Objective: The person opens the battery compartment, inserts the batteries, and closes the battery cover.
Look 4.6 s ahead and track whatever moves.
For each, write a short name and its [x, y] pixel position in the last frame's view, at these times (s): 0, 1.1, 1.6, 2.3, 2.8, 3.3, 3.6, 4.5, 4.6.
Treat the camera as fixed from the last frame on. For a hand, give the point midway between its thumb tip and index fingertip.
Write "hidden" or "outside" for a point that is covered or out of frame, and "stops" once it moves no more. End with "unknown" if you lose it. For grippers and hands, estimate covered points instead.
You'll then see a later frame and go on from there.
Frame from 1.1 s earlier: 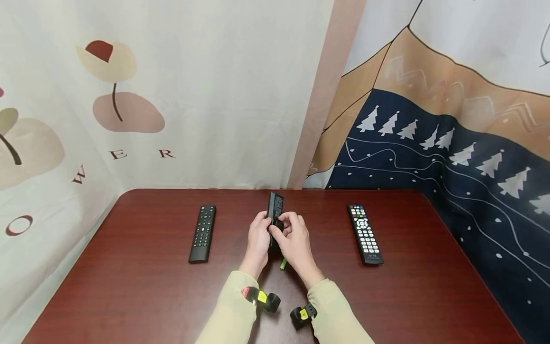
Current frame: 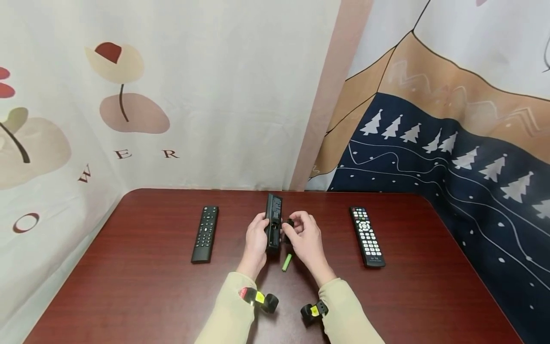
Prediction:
black battery cover: [289, 232] [308, 231] [317, 231] [328, 234] [330, 235] [330, 235] [330, 234] hidden hidden
right hand: [280, 222] [298, 224] [307, 227] [318, 232] [320, 234] [320, 234] [320, 233] [308, 236] [305, 237]

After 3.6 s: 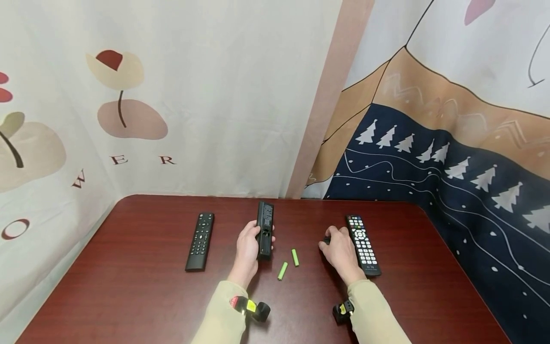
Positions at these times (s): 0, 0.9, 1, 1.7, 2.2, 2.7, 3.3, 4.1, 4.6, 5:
green battery: [295, 257] [295, 257] [295, 257] [295, 257] [295, 256] [298, 253] [299, 252] [296, 245] [293, 243] [291, 244]
right hand: [316, 241] [304, 244] [301, 244] [290, 249] [287, 252] [288, 253] [288, 253] [287, 245] [285, 244] [282, 243]

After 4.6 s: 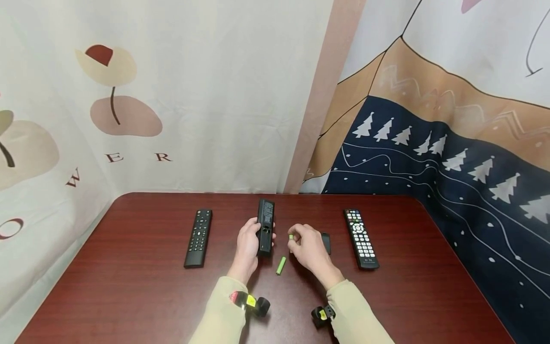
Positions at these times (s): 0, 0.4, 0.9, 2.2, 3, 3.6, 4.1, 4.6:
green battery: [291, 239] [289, 239] [284, 241] [275, 239] [272, 241] stops
right hand: [284, 239] [280, 239] [277, 235] [269, 234] [266, 233] [265, 233] stops

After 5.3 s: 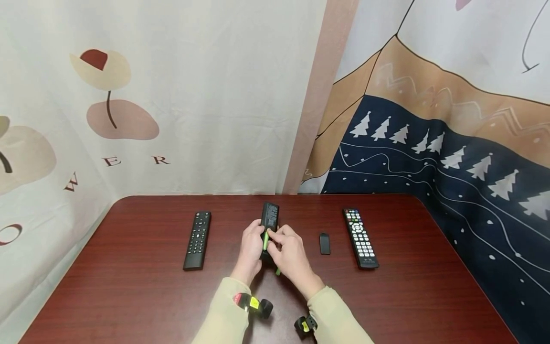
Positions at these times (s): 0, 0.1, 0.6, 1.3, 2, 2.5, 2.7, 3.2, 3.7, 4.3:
right hand: [261, 236] [261, 236] [261, 235] [264, 238] [272, 243] [275, 253] [275, 256] [275, 264] [271, 270] [274, 271]

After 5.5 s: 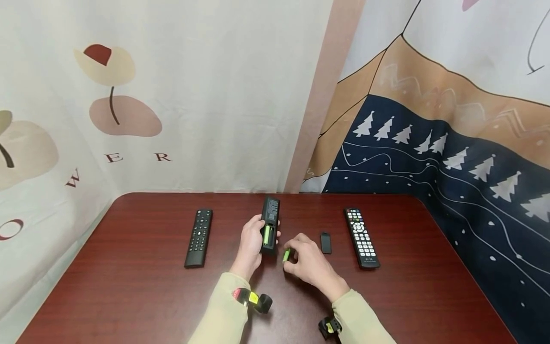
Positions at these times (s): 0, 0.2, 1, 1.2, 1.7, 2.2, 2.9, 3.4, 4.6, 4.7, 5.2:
green battery: [286, 255] [286, 254] [284, 251] [283, 250] [281, 248] [279, 247] [277, 246] [276, 246] [279, 242] stops
right hand: [277, 258] [277, 256] [275, 253] [274, 253] [272, 248] [271, 248] [267, 249] [267, 249] [271, 245] stops

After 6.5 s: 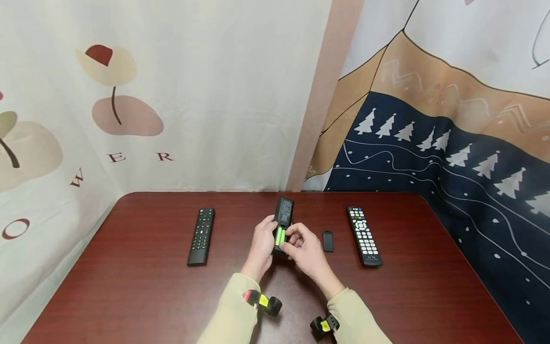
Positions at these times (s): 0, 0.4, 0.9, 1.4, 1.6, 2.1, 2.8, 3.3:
right hand: [275, 241] [276, 241] [282, 241] [290, 240] [293, 239] [300, 236] [309, 235] [313, 235]

